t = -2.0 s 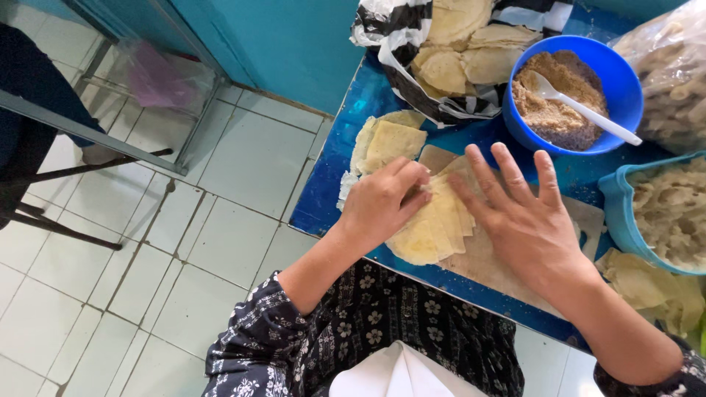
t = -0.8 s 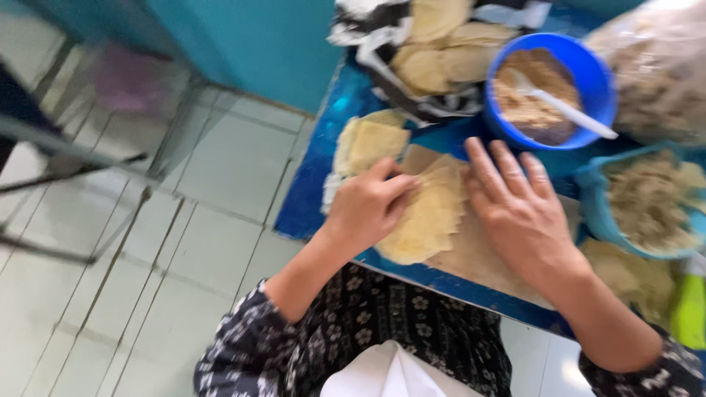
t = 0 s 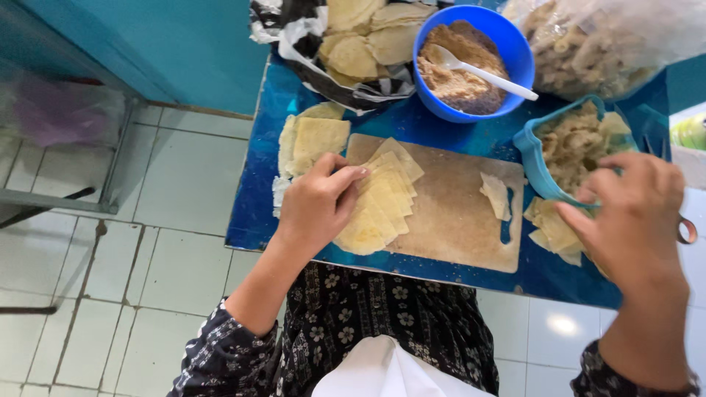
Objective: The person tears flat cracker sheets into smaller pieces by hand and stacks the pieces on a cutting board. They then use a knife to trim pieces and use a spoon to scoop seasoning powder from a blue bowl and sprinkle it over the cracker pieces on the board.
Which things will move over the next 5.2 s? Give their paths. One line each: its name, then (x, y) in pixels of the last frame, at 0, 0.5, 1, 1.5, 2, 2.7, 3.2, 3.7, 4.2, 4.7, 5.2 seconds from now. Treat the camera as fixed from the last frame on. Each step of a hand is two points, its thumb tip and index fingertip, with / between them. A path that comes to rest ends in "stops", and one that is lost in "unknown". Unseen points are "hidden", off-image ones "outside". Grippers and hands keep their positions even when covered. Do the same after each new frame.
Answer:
left hand: (356, 184)/(365, 173) (362, 181)/(368, 170) (366, 185)/(370, 172) (365, 185)/(370, 175) (367, 185)/(372, 174) (366, 180)/(365, 156) (369, 181)/(367, 171) (370, 182)/(367, 177) (362, 185)/(364, 181) (362, 182)/(365, 179) (358, 177)/(359, 162)
right hand: (563, 213)/(587, 203) (450, 193)/(388, 165) (452, 189)/(403, 159) (430, 175)/(398, 145) (442, 194)/(402, 164) (421, 204)/(386, 170) (439, 200)/(408, 168) (434, 174)/(412, 143) (581, 239)/(579, 190) (620, 255)/(583, 210) (521, 240)/(517, 215)

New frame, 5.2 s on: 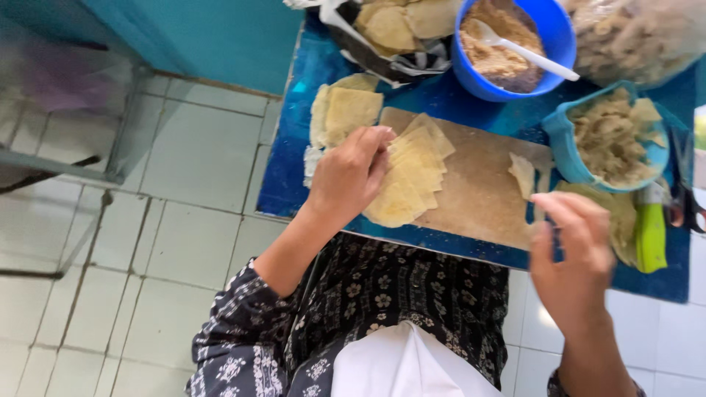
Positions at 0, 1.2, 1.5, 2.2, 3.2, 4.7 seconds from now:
white plastic spoon: (525, 52) (525, 52) (525, 52) (512, 62) (569, 45) (520, 227)
thin yellow cracker sheet: hidden (403, 210) (464, 210) (468, 214) (462, 211) (458, 210)
left hand: (384, 154)/(386, 138) (380, 187)/(380, 175) (367, 204)/(380, 177) (435, 223)/(425, 215) (451, 220)/(451, 205) (439, 222)/(441, 197)
right hand: (542, 223)/(541, 198) (426, 244)/(410, 236) (483, 241)/(475, 227) (540, 90)/(564, 69) (612, 43)/(591, 47) (558, 237)/(541, 234)

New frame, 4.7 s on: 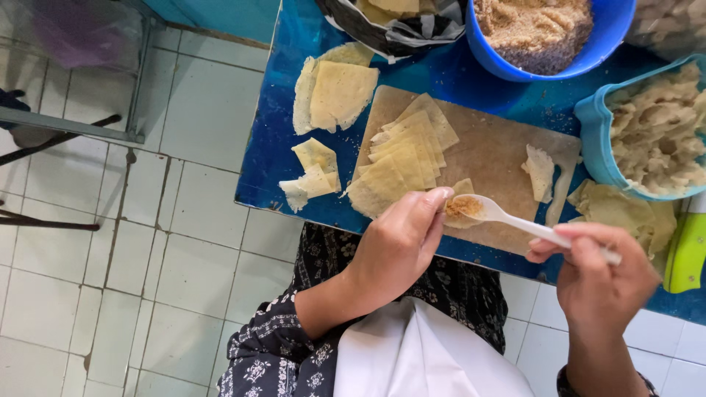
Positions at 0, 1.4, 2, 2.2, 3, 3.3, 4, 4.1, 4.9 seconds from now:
white plastic spoon: (534, 228) (570, 2) stops
left hand: (440, 215)/(444, 188) (445, 230)/(441, 215) (432, 239)/(448, 218) (437, 244)/(448, 221) (438, 215)/(436, 210) (432, 231)/(447, 216) (431, 209)/(434, 203) (439, 208)/(436, 200) (439, 210)/(459, 188)
right hand: (581, 237)/(562, 232) (474, 234)/(481, 225) (469, 252)/(463, 231) (461, 240)/(460, 224) (456, 234)/(462, 218) (457, 230)/(461, 216) (462, 219)/(465, 210) stops

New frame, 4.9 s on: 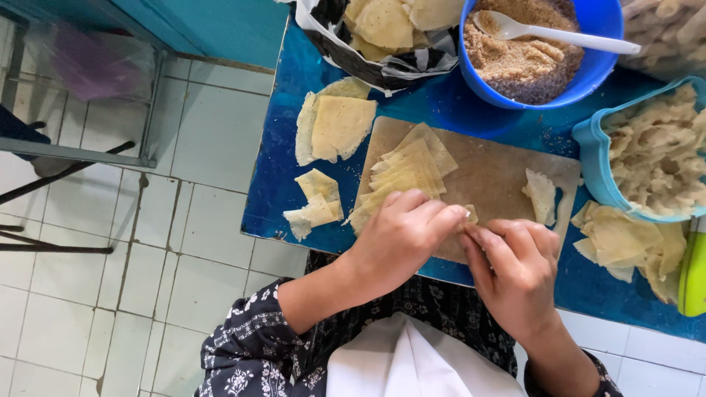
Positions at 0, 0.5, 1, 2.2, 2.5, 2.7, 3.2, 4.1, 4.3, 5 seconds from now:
white plastic spoon: (558, 35) (558, 35) (558, 35) (558, 35) (558, 35) (558, 35) (558, 35) (568, 27) (564, 12) (654, 49)
thin yellow cracker sheet: hidden hidden hidden hidden (388, 221) (391, 222) (465, 224) (502, 226) (503, 223) (494, 227)
left hand: (444, 234)/(462, 212) (450, 221)/(454, 217) (456, 222)/(475, 195) (368, 184)/(367, 161) (382, 176)/(375, 169) (391, 178)/(378, 175) (387, 179)/(377, 174) (465, 226)/(470, 224) (470, 222)/(473, 216) (466, 229)/(475, 197)
right hand: (465, 240)/(470, 229) (468, 234)/(472, 219) (468, 230)/(473, 217) outside (581, 98)/(581, 61) (446, 253)/(422, 229) (513, 259)/(502, 247) (604, 48)/(620, 29) (589, 11)/outside outside/(692, 54)

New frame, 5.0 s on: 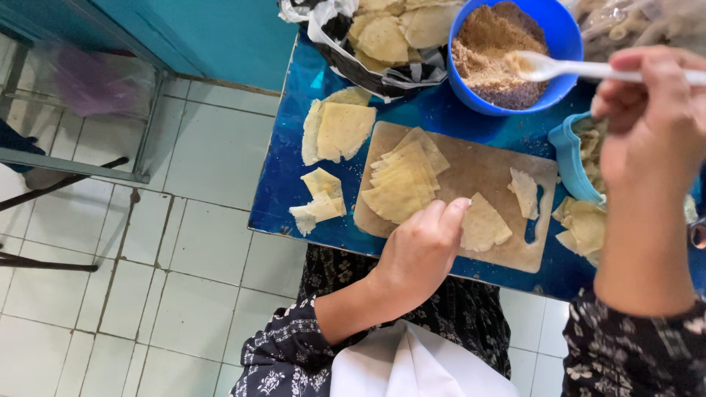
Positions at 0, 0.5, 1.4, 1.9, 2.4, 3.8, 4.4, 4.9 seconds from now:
white plastic spoon: (607, 72) (529, 265) (527, 64) stops
left hand: (457, 229)/(464, 198) (451, 230)/(459, 183) (471, 232)/(471, 207) (467, 240)/(462, 232) (465, 239)/(471, 219) (460, 243)/(461, 235) (463, 218)/(463, 212) (452, 249)/(464, 235)
right hand: (658, 64)/(638, 76) (557, 285)/(549, 271) (568, 78)/(584, 69) (502, 238)/(508, 232) (490, 238)/(497, 224) (483, 244)/(482, 231) (482, 238)/(484, 225) (476, 248)/(480, 239)

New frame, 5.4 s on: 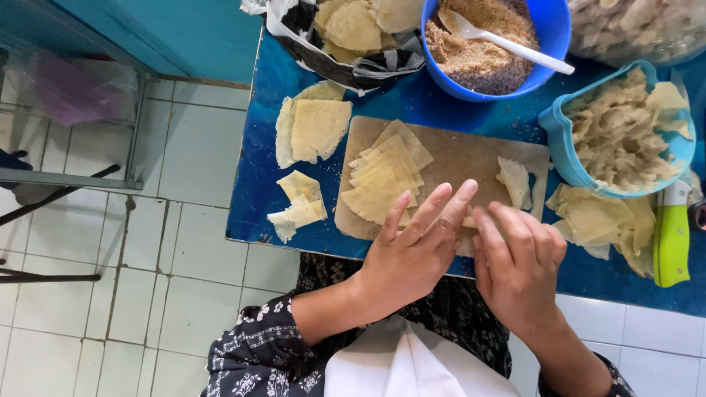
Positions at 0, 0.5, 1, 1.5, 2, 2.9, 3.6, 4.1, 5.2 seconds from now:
white plastic spoon: (507, 43) (507, 43) (507, 43) (507, 43) (507, 43) (500, 43) (537, 4) (543, 196) (555, 50)
thin yellow cracker sheet: (469, 218) (486, 177) hidden hidden hidden hidden hidden hidden hidden
thin yellow cracker sheet: hidden hidden (386, 202) (386, 202) (403, 203) (468, 208) (468, 208) (459, 210) (460, 208)
left hand: (454, 237)/(452, 214) (394, 202)/(373, 155) (353, 170)/(349, 157) (371, 169)/(363, 164) (367, 168)/(362, 162) (443, 210)/(446, 193) (451, 207)/(442, 207) (435, 214)/(429, 208) (447, 215)/(447, 199)
right hand: (477, 238)/(477, 212) (499, 182)/(502, 166) (565, 89)/(581, 59) (440, 243)/(428, 226) (447, 243)/(439, 233) (539, 59)/(566, 38) outside (603, 193)/(573, 199) (600, 54)/(603, 48)

